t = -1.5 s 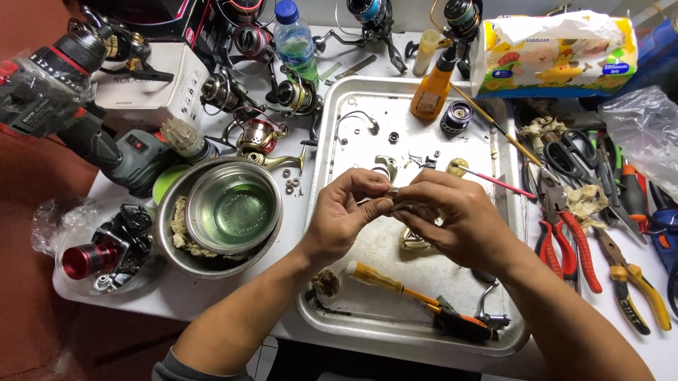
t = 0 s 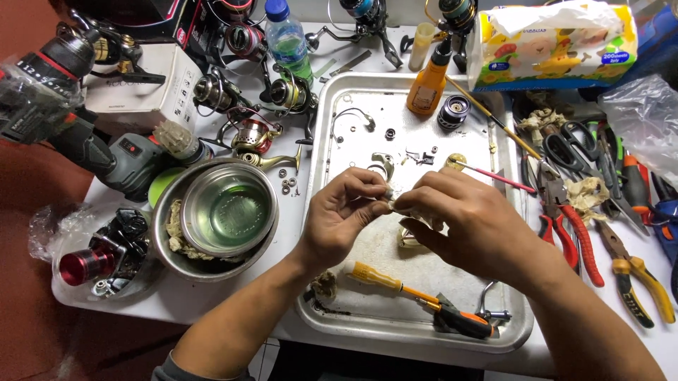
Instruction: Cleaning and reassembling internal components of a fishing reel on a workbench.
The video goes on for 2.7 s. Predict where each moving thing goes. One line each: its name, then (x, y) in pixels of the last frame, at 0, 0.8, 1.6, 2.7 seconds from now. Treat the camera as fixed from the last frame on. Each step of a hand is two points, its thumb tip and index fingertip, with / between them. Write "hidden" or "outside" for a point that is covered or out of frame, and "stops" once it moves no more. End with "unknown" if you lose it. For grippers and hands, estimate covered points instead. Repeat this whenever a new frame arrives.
small black reel part: (388, 195) (381, 193) (376, 195) (396, 210)
crumpled stained white tissue: (418, 214) (435, 211) (442, 190) (453, 205)
left hand: (383, 209)/(376, 198) (359, 193)/(352, 184) (360, 194)/(355, 181) (384, 219)/(377, 206)
right hand: (403, 216)/(400, 208) (400, 226)/(416, 211) (440, 188)/(432, 173) (436, 208)/(434, 197)

